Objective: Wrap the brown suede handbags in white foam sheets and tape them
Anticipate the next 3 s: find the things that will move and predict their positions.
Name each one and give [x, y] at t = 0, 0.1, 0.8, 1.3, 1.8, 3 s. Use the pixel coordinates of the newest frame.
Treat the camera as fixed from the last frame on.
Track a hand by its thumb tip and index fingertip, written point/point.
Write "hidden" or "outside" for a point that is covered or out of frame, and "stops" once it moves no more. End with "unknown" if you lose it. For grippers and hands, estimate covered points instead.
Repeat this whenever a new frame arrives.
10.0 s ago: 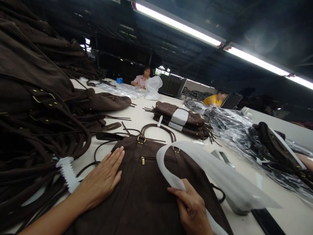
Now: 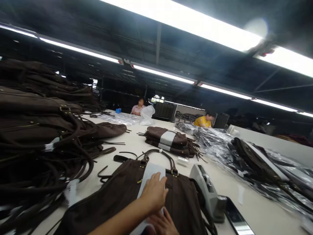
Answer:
brown suede handbag: [137, 202] [138, 203] [141, 206] [139, 202] [131, 193] [137, 194]
white foam sheet: [150, 184] [151, 191] [149, 204] [145, 194] [144, 181] [146, 182]
left hand: [166, 191]/[167, 181] [163, 196]/[163, 183] [160, 197]/[163, 184] [154, 186]/[157, 176] [154, 185]/[156, 174] [155, 191]/[158, 181]
right hand: [152, 227]/[145, 220] [149, 230]/[143, 220] [192, 232]/[201, 216] [180, 204]/[181, 193] [182, 187]/[184, 178] [156, 156]/[157, 160]

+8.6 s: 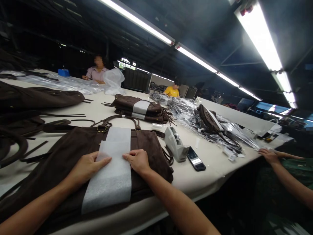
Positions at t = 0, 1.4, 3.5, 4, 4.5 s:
brown suede handbag: [100, 168] [109, 156] [113, 163] stops
white foam sheet: [112, 166] [115, 156] hidden hidden [118, 155]
piece of clear tape: hidden hidden [182, 142] [188, 143] [188, 155]
left hand: [114, 157]/[111, 158] [124, 166]/[122, 151] unknown
right hand: [123, 155]/[125, 159] [162, 150]/[165, 150] [182, 141]/[183, 144] [189, 145]/[190, 149] [189, 154]/[188, 159]

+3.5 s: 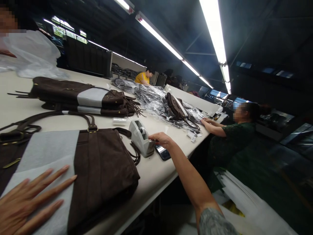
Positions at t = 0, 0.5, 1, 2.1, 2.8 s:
white foam sheet: hidden hidden [43, 180] [39, 188] [41, 188]
piece of clear tape: [148, 138] [153, 139] [154, 151] [61, 164] [62, 164]
right hand: [148, 137]/[149, 139] [154, 141]/[155, 145] [154, 150]/[154, 155] [62, 159]/[59, 162] [63, 162]/[64, 161]

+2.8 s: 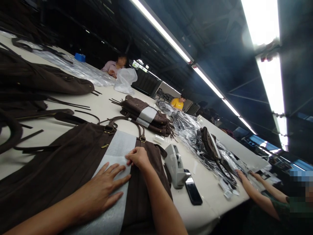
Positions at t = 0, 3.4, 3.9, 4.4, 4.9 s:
white foam sheet: [114, 172] [112, 175] [111, 177] stops
piece of clear tape: hidden [147, 164] [116, 157] [116, 162] [118, 164]
left hand: [120, 192]/[132, 178] [121, 191]/[130, 179] [120, 193]/[130, 180] [119, 193]/[129, 181] [119, 193]/[128, 186]
right hand: [126, 158]/[128, 158] [149, 160]/[146, 162] [115, 153]/[117, 153] [113, 161]/[117, 156] [120, 171]/[129, 160]

